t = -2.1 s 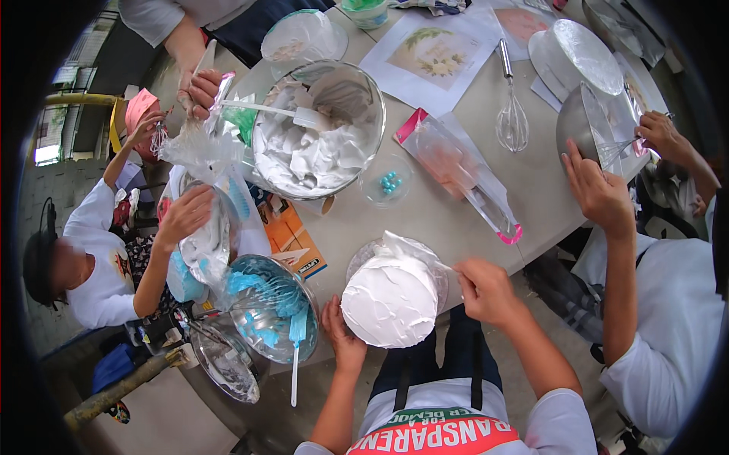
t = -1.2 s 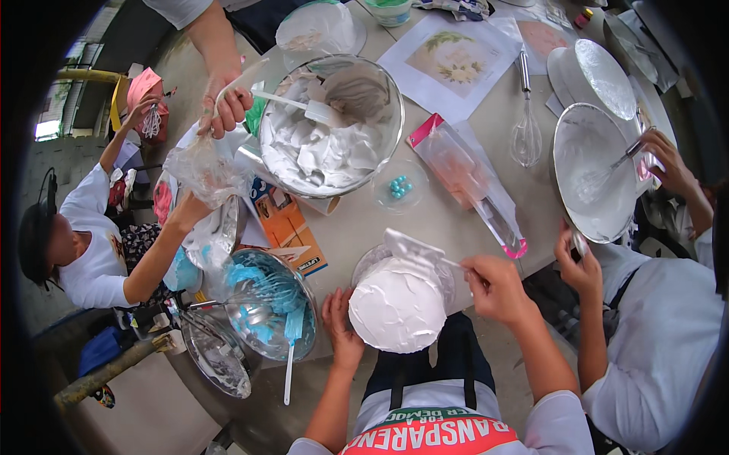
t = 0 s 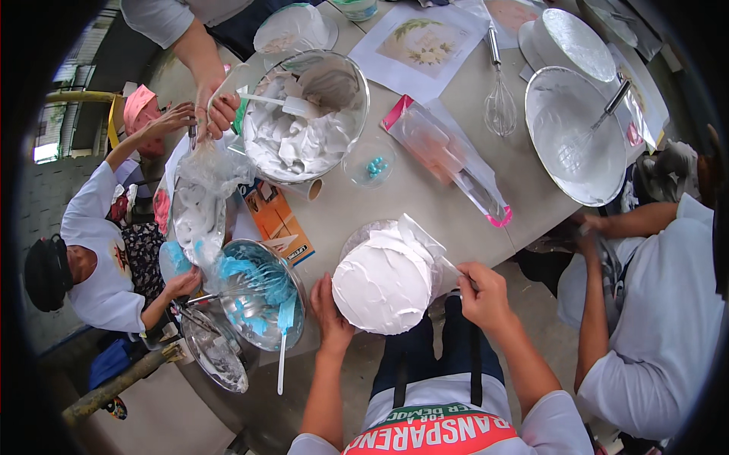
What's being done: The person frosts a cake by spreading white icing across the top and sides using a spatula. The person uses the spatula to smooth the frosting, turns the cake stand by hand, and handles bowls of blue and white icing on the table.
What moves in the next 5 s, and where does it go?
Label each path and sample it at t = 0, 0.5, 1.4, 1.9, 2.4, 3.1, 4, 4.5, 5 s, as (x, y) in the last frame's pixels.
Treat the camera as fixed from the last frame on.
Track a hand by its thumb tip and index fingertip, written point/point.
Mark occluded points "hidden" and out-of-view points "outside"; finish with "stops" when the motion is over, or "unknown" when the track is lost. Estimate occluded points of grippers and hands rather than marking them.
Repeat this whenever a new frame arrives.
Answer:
white spatula: (429, 245) (458, 251) (426, 245) (418, 275) (412, 237) (391, 229) (426, 257) (423, 275) (421, 280)
white frosted cake on stand: (384, 281) (399, 287) (370, 273) stops
left hand: (354, 302)/(325, 276) (369, 315)/(338, 285) (367, 312)/(315, 294) (367, 308)/(314, 294) (368, 310)/(318, 296) (375, 314)/(325, 295) (373, 311)/(327, 293) (372, 303)/(326, 282) (372, 297)/(321, 272)
right hand: (465, 278)/(461, 271) (466, 292)/(465, 287) (452, 281)/(451, 274) (442, 316)/(443, 306) (449, 284)/(447, 275) (439, 246)/(433, 239) (447, 296)/(446, 290) (427, 318)/(429, 314) (409, 323)/(410, 317)

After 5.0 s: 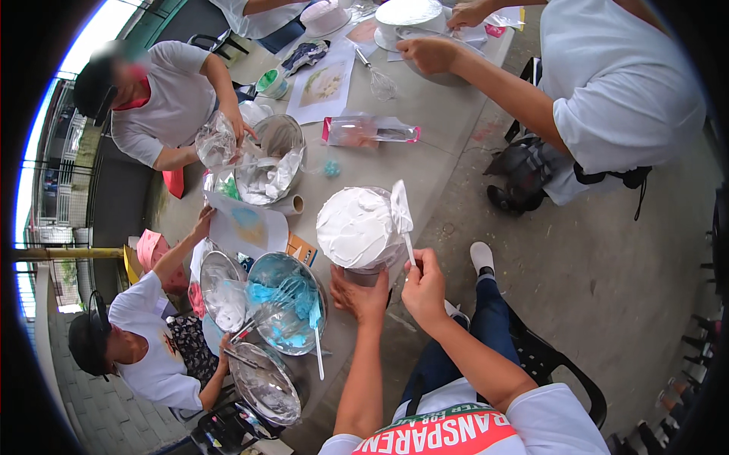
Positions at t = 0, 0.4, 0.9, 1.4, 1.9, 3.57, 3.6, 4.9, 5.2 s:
white spatula: (403, 220) (396, 217) (401, 210) (402, 206) (306, 277) (231, 258) (234, 259) (249, 250) (265, 187)
small steel bowl of white icing: (224, 290) (224, 290) (224, 290) (224, 290) (224, 290) (248, 275) (248, 276) (243, 284) (227, 286)
left hand: (385, 271)/(332, 265) (384, 271)/(334, 264) (382, 274)/(338, 268) (387, 270)/(344, 271) (372, 339)/(354, 335) (214, 261)/(218, 260) (214, 262)/(218, 261) (211, 260)/(217, 263) (206, 255)/(203, 245)
right hand: (417, 265)/(414, 258) (419, 258)/(416, 248) (424, 254)/(420, 245) (426, 254)/(421, 243) (346, 275)/(337, 275) (241, 246)/(243, 244) (245, 246)/(247, 243) (265, 245)/(262, 243) (281, 154)/(279, 160)

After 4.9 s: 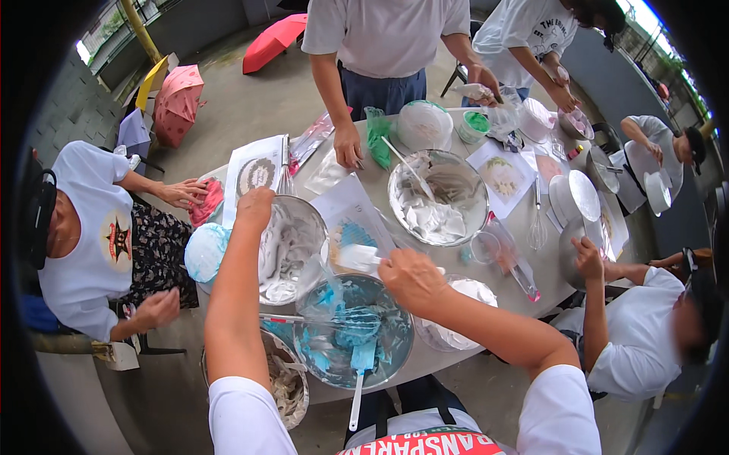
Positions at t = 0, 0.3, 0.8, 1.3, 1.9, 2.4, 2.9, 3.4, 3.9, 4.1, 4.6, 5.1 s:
white spatula: (367, 259) (444, 235) (451, 175) (436, 203) (514, 285) (490, 343) (490, 318) (502, 318) (488, 324) (485, 330) (499, 315) (485, 312)
white frosted cake on stand: (458, 316) (458, 316) (458, 316) (458, 316) (458, 316) (458, 316) (458, 316) (458, 316) (456, 312) (451, 310) (444, 308) (439, 312)
left hand: (271, 192)/(270, 198) (281, 189)/(285, 176) (389, 202)/(377, 222) (371, 197)/(371, 224) (406, 272)/(409, 266) (418, 351)/(411, 333) (424, 349)/(417, 335) (438, 355)/(427, 349) (454, 364)/(451, 351) (448, 367)/(450, 350) (418, 360)/(410, 340) (415, 357)/(403, 335)
right hand: (392, 276)/(388, 268) (490, 238)/(482, 236) (450, 201)/(443, 201) (463, 208)/(456, 204) (530, 324)/(525, 313) (495, 367)/(495, 362) (502, 340)/(501, 334) (512, 348)/(513, 341) (486, 366)/(492, 355) (476, 376)/(482, 366) (495, 346)/(494, 341) (491, 340)/(490, 333)

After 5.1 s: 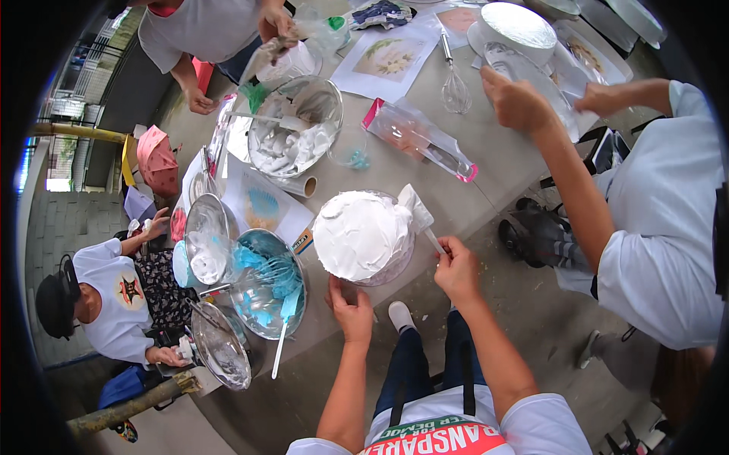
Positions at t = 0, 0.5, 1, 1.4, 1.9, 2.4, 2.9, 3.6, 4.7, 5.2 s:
white spatula: (420, 218) (412, 227) (425, 230) (430, 245) (434, 254) (443, 243) (414, 248) (411, 227) (366, 228) (414, 243)
left hand: (357, 293)/(332, 273) (370, 287)/(339, 274) (373, 289)/(350, 270) (374, 292)/(353, 269) (368, 295)/(349, 269) (351, 280)/(327, 253) (322, 307)/(280, 286) (351, 306)/(302, 306) (328, 350)/(295, 333) (341, 336)/(322, 316)
right hand: (444, 252)/(438, 243) (438, 268)/(432, 256) (432, 275)/(430, 263) (428, 289)/(430, 276) (421, 299)/(424, 288) (426, 287)/(429, 278) (418, 297)/(416, 286) (436, 273)/(430, 261) (381, 269)/(383, 253) (416, 291)/(420, 275)

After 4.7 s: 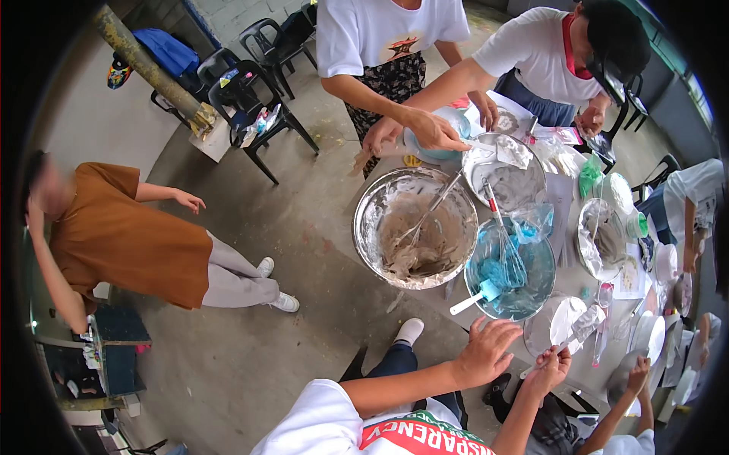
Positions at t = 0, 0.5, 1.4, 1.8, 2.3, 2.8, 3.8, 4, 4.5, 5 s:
white spatula: (579, 332) (575, 360) (571, 336) (574, 332) (567, 333) (574, 341) (567, 359) (560, 348) (576, 350) (568, 355)
left hand: (510, 355)/(521, 328) (513, 354)/(523, 333) (503, 309)/(510, 290) (500, 333)/(507, 304) (503, 341)/(512, 306) (504, 340)/(509, 304) (504, 334)/(519, 303) (505, 334)/(521, 302) (506, 337)/(516, 303) (502, 338)/(516, 307)
right hand: (555, 350)/(563, 346) (549, 377)/(558, 373) (553, 356)/(556, 352) (563, 357)/(565, 352) (560, 359)/(563, 353) (559, 374)/(565, 368) (544, 378)/(550, 374) (541, 369)/(547, 364) (556, 376)/(562, 371) (549, 379)/(554, 374)

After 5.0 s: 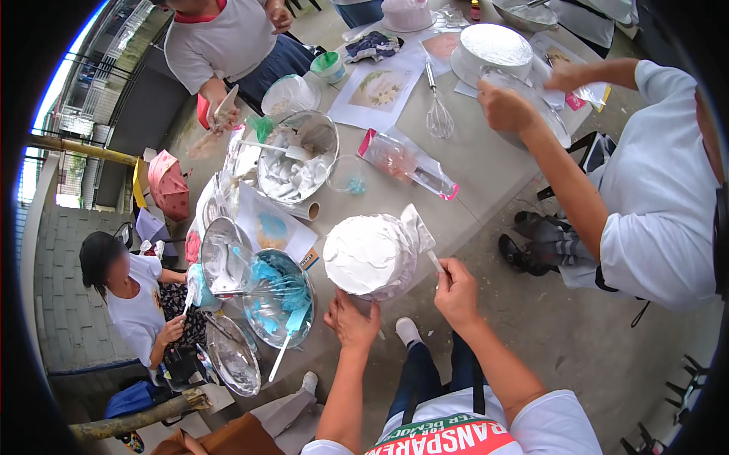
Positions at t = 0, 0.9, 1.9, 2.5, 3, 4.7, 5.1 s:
white spatula: (423, 237) (421, 254) (415, 231) (400, 213) (420, 236) (393, 256) (416, 253)
white frosted cake on stand: (369, 256) (373, 245) (371, 243) (368, 245) (368, 246) (370, 239) (374, 239)
left hand: (374, 306)/(337, 287) (373, 297)/(338, 273) (379, 292)/(343, 277) (378, 294)/(341, 283) (382, 294)/(347, 284) (370, 299)/(350, 279) (371, 300)/(351, 278)
right hand: (443, 274)/(439, 266) (418, 301)/(422, 290) (428, 267)/(427, 255) (427, 238)/(421, 228) (438, 275)/(434, 262) (393, 305)/(395, 293) (416, 288)/(415, 276)

